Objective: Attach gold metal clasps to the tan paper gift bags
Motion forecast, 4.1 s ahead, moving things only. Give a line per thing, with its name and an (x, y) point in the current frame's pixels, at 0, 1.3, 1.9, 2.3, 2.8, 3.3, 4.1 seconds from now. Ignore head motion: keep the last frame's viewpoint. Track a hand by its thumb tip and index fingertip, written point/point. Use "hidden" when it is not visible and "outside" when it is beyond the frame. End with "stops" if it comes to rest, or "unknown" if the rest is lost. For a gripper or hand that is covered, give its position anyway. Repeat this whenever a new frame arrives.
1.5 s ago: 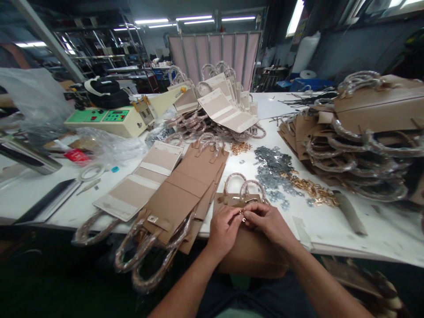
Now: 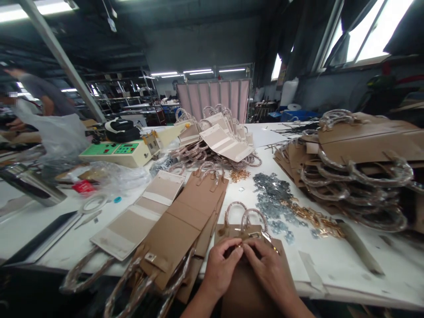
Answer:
tan bag panel with wrapped handle: (245, 284) (252, 291) (254, 290) (254, 290) (254, 291) (254, 291) (254, 282)
left hand: (241, 247)/(244, 241) (245, 255)/(244, 241) (244, 251)/(246, 239) (242, 250)/(246, 240) (241, 248)/(247, 241) (241, 247)/(245, 238) (247, 245)/(242, 236)
right hand: (244, 244)/(242, 248) (248, 249)/(243, 249) (247, 245)/(243, 247) (247, 245)/(245, 250) (247, 244)/(244, 250) (248, 244)/(245, 246) (253, 244)/(254, 249)

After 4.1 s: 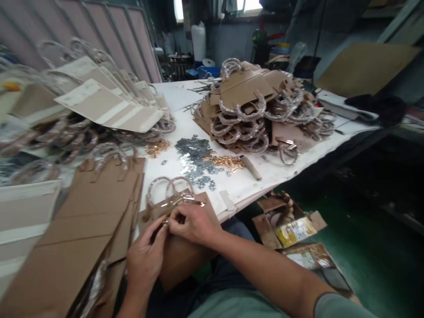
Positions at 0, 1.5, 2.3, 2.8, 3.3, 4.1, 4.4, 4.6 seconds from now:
tan bag panel with wrapped handle: (182, 252) (180, 263) (181, 262) (181, 262) (186, 250) (182, 246) stops
small gold metal clasp: (166, 223) (163, 232) (166, 230) (165, 227) hidden hidden hidden hidden
left hand: (169, 225)/(167, 217) (163, 236)/(165, 224) (163, 235)/(166, 225) (163, 235)/(166, 227) (164, 236)/(151, 221) (156, 220)/(165, 212) (152, 220)/(167, 214) (150, 220)/(167, 212)
right hand: (174, 220)/(175, 225) (165, 235)/(163, 232) (166, 235)/(164, 226) (167, 230)/(167, 225) (183, 213)/(184, 206) (189, 210)/(184, 205) (186, 211)/(182, 209) (184, 212)/(179, 210)

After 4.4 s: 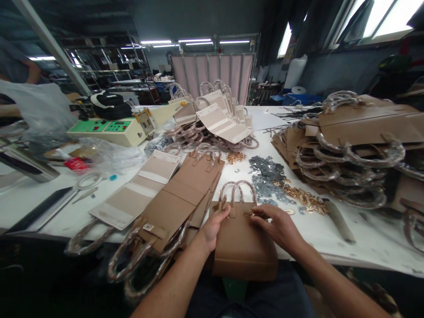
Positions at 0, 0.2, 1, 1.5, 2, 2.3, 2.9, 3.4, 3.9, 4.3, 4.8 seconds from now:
right hand: (254, 216)/(250, 212) (252, 215)/(247, 211) (250, 215)/(242, 213) (249, 215)/(242, 213) (251, 218)/(242, 215) (248, 217)/(242, 216) (249, 219)/(248, 218) (247, 218)/(244, 220) (247, 218)/(246, 220) (247, 219)/(250, 224) (245, 220)/(248, 225)

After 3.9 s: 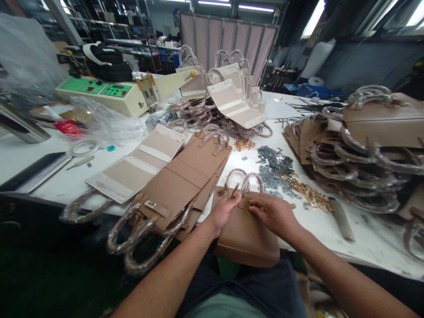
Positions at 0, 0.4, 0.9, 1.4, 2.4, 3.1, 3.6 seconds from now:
tan bag panel with wrapped handle: (247, 231) (247, 232) (247, 233) (248, 234) (249, 237) (258, 252) (270, 268)
left hand: (240, 194)/(250, 199) (240, 194)/(249, 199) (240, 194)/(248, 198) (241, 194)/(248, 198) (252, 211)/(249, 202) (260, 248)/(272, 230) (268, 264)/(284, 268)
right hand: (253, 207)/(251, 209) (254, 208)/(256, 213) (252, 209)/(253, 213) (254, 208)/(249, 208) (262, 211)/(255, 209) (281, 234)/(279, 237) (290, 249)/(291, 260)

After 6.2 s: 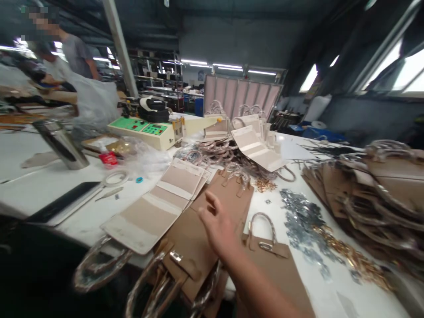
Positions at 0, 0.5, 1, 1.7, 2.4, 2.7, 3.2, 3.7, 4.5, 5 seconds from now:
tan bag panel with wrapped handle: (275, 278) (275, 278) (275, 278) (287, 298) (294, 300) (286, 303) (282, 300) (285, 303) (287, 312) (289, 310)
right hand: (203, 210)/(206, 194) (317, 282)/(313, 266) (339, 268)/(332, 257) (368, 275)/(357, 264) (325, 276)/(308, 260) (293, 251)/(284, 248) (284, 253)/(279, 248) (281, 254)/(277, 250) (275, 254)/(271, 249) (273, 252)/(270, 254)

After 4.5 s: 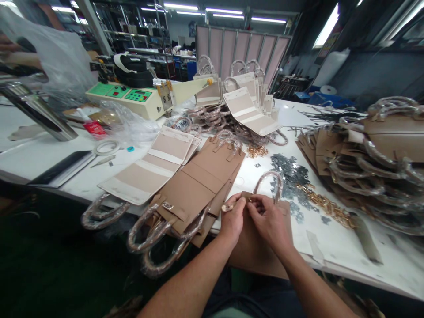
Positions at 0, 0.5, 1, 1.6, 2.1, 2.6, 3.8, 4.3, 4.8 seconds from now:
tan bag panel with wrapped handle: (257, 243) (259, 242) (252, 237) (255, 234) (259, 215) (259, 245) (255, 237) (252, 237) (249, 244)
left hand: (244, 198)/(248, 194) (244, 198)/(247, 194) (247, 195)/(244, 190) (258, 199)/(247, 190) (254, 216)/(257, 210) (254, 208)/(253, 201) (304, 203)/(303, 199) (285, 220)/(276, 203) (279, 220)/(274, 212)
right hand: (250, 203)/(248, 200) (249, 201)/(247, 203) (251, 199)/(253, 200) (333, 204)/(331, 201) unknown

